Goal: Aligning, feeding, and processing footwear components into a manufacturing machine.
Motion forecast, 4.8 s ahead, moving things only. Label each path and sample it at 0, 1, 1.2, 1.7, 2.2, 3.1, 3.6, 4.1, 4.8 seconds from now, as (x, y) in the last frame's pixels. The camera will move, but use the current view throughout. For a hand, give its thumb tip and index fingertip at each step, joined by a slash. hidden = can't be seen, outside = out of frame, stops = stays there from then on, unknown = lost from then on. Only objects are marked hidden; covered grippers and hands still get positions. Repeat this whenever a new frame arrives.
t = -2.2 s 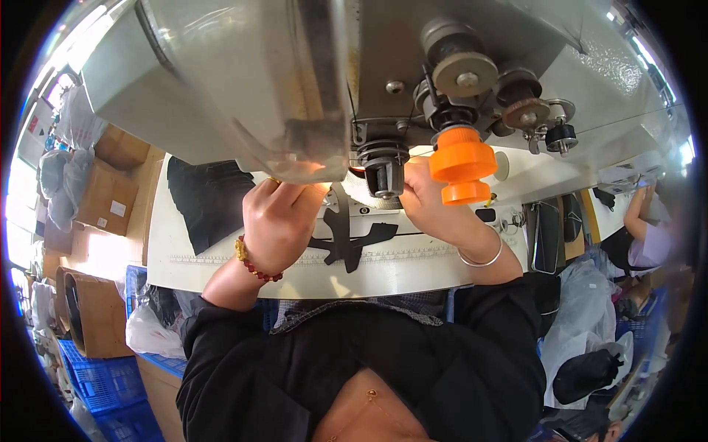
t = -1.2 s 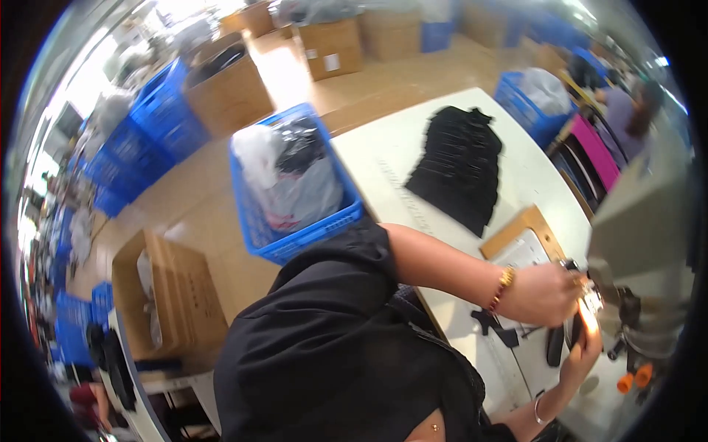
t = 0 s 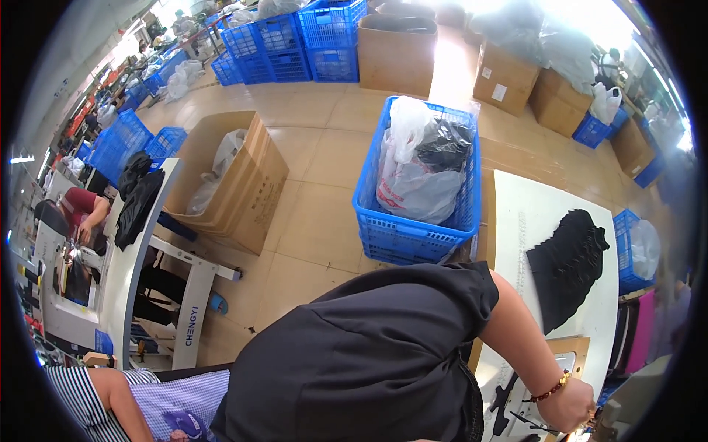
black branched shoe upper piece: hidden (530, 438) (542, 421) (538, 438) outside (537, 425) (545, 415) (539, 428) (549, 411)
black half-oval fabric piece: hidden (550, 436) (550, 437) outside (538, 441) (529, 433) (535, 437) (529, 441) (538, 436)
left hand: (561, 421)/(568, 413) (552, 421)/(559, 428) (560, 404)/(572, 412) (554, 419)/(561, 423) (552, 416)/(558, 423) (555, 404)/(561, 412) (556, 395)/(573, 401) (557, 400)/(565, 418) (572, 393)/(579, 406)
right hand: outside/(565, 437) (551, 439)/(552, 441) outside/(555, 438) outside/(564, 436) outside (530, 435)/(541, 429) (543, 438)/(544, 439) outside (543, 436)/(550, 435)

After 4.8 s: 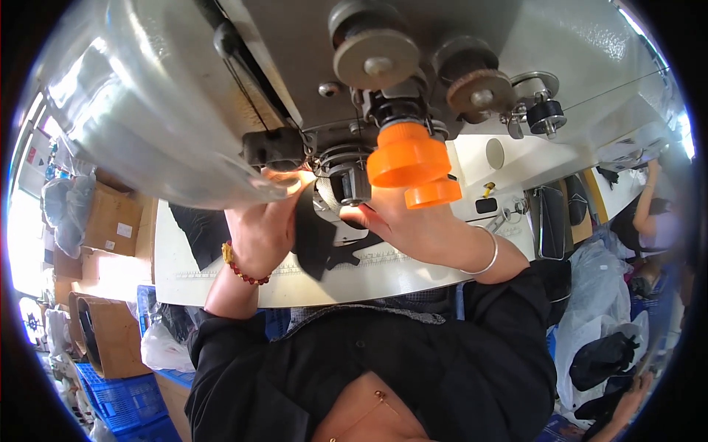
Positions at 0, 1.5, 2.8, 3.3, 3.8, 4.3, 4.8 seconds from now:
black branched shoe upper piece: (313, 232) (331, 221) (332, 218) (337, 212) (329, 194) hidden hidden
black half-oval fabric piece: (357, 222) (339, 192) hidden hidden hidden hidden hidden
left hand: (292, 195)/(304, 176) (306, 200)/(318, 185) (313, 218)/(323, 200) (321, 223)/(327, 204) (316, 203)/(318, 200) (309, 199)/(310, 184) (301, 194)/(304, 186)
right hand: (358, 211)/(356, 197) (359, 207)/(345, 197) (366, 193)/(349, 179) (368, 199)/(350, 187) (366, 197)/(349, 188) (360, 197)/(347, 190) (361, 192)/(345, 181)

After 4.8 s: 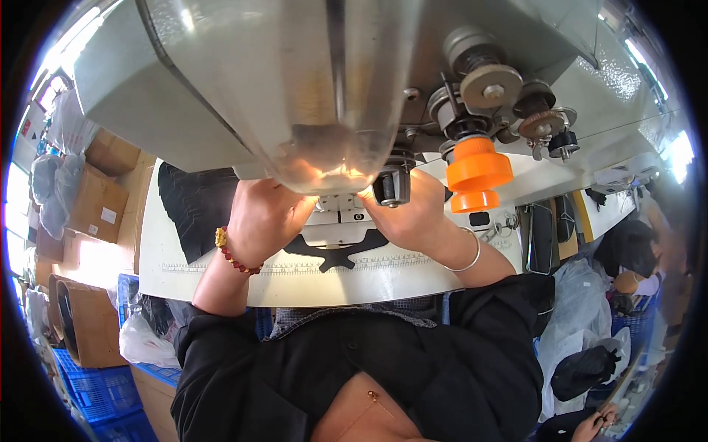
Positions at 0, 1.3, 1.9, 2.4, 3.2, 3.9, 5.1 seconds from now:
black branched shoe upper piece: hidden (288, 173) (212, 237) stops
black branched shoe upper piece: (336, 255) (336, 255) (336, 255) (337, 249) (347, 225) (344, 222) (360, 231)
black half-oval fabric piece: hidden (407, 178) (410, 179) (405, 187) (386, 206) (389, 206) hidden
left hand: (308, 192)/(312, 185) (259, 122)/(276, 109) (203, 236)/(200, 229) (304, 258)/(306, 251) (308, 205)/(320, 193) (311, 204)/(325, 189) (307, 216)/(321, 196)
right hand: (366, 196)/(353, 184) (419, 191)/(428, 184) (427, 191)/(430, 180) (418, 185)/(416, 179) (392, 198)/(377, 182) (394, 196)/(368, 183) (380, 194)/(367, 174)

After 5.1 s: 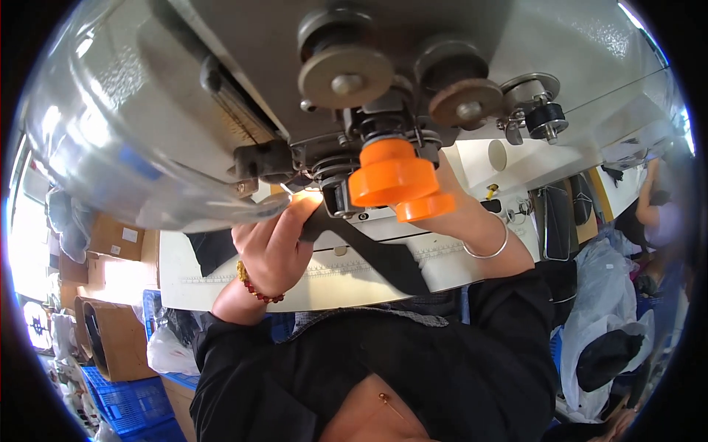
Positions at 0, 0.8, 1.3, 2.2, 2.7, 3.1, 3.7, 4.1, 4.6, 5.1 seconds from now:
black branched shoe upper piece: (352, 235) (365, 223) (335, 232) (340, 226) (296, 225) (348, 227) (339, 215) (327, 216) (339, 229) (329, 189)
black half-oval fabric piece: hidden hidden (360, 224) (357, 221) (355, 220) (375, 212) hidden hidden hidden hidden
left hand: (301, 224)/(311, 204) (315, 212)/(318, 211) (307, 217)/(309, 198) (305, 213)/(306, 199) (291, 207)/(296, 185) (311, 216)/(318, 198) (308, 210)/(309, 201) (298, 217)/(306, 198) (322, 231)/(327, 211) (322, 228)/(330, 215)
right hand: (370, 195)/(352, 177) (384, 195)/(385, 192) (366, 216)/(347, 202) (360, 219)/(338, 202) (354, 215)/(338, 185) (367, 222)/(346, 212) (367, 213)/(346, 203) (371, 201)/(363, 177) (368, 203)/(354, 192) (368, 211)/(351, 204)

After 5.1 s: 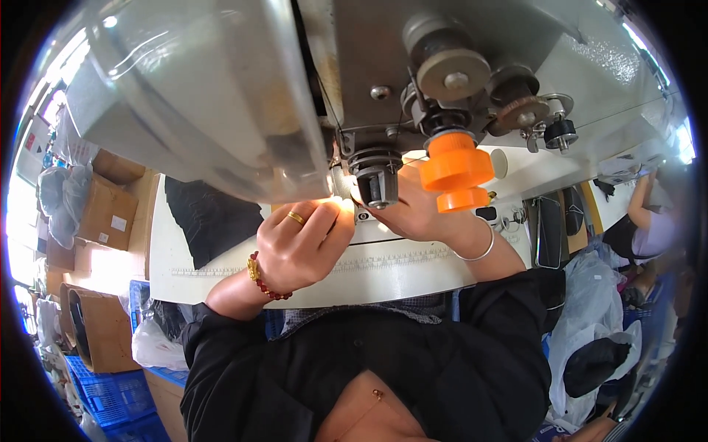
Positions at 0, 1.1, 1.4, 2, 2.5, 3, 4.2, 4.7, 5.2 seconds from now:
black branched shoe upper piece: (337, 186) hidden hidden hidden (327, 160) (230, 236) stops
left hand: (330, 224)/(340, 211) (317, 200)/(310, 194) (316, 197)/(320, 185) (320, 187)/(313, 187) (319, 144)/(322, 129) (198, 231)/(201, 227) (217, 257)/(205, 245) (194, 285)/(183, 280) (228, 356)/(226, 355)
right hand: (374, 210)/(359, 201) (369, 201)/(358, 201) (369, 195)/(357, 185) (381, 193)/(358, 178) (372, 192)/(357, 173) (390, 250)/(384, 237) (427, 189)/(436, 174) (434, 190)/(441, 166) (331, 286)/(318, 271)

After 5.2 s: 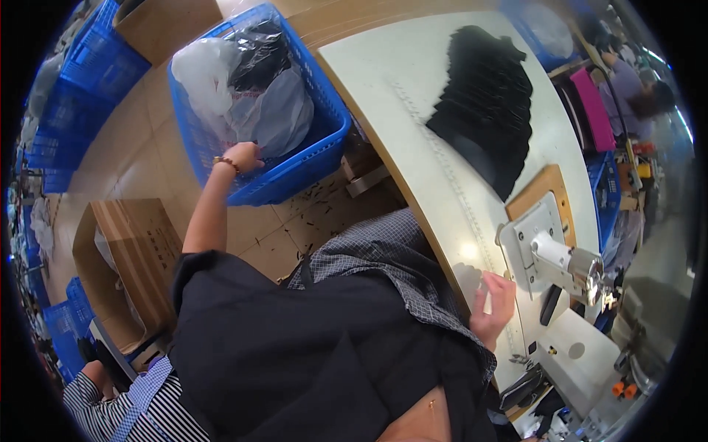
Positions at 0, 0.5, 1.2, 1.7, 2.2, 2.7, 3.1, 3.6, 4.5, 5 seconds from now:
clear plastic bag of black pieces: (259, 55) (259, 55) (259, 55) (260, 55) (264, 54) (267, 54) (288, 71) (387, 164) hidden hidden
translucent plastic crate liner: hidden hidden hidden hidden hidden hidden hidden hidden (391, 390) (379, 361)
left hand: (260, 164)/(257, 160) (268, 196)/(268, 194) (280, 147)/(271, 154) (257, 64)/(234, 48) unknown
right hand: (479, 288)/(490, 272) (432, 251)/(446, 213) (439, 258)/(448, 216) (435, 257)/(445, 215) (435, 254)/(446, 212) (442, 252)/(458, 232) (545, 308)/(558, 306) (537, 296)/(553, 294) (395, 409)/(392, 404) (370, 358)/(363, 353)

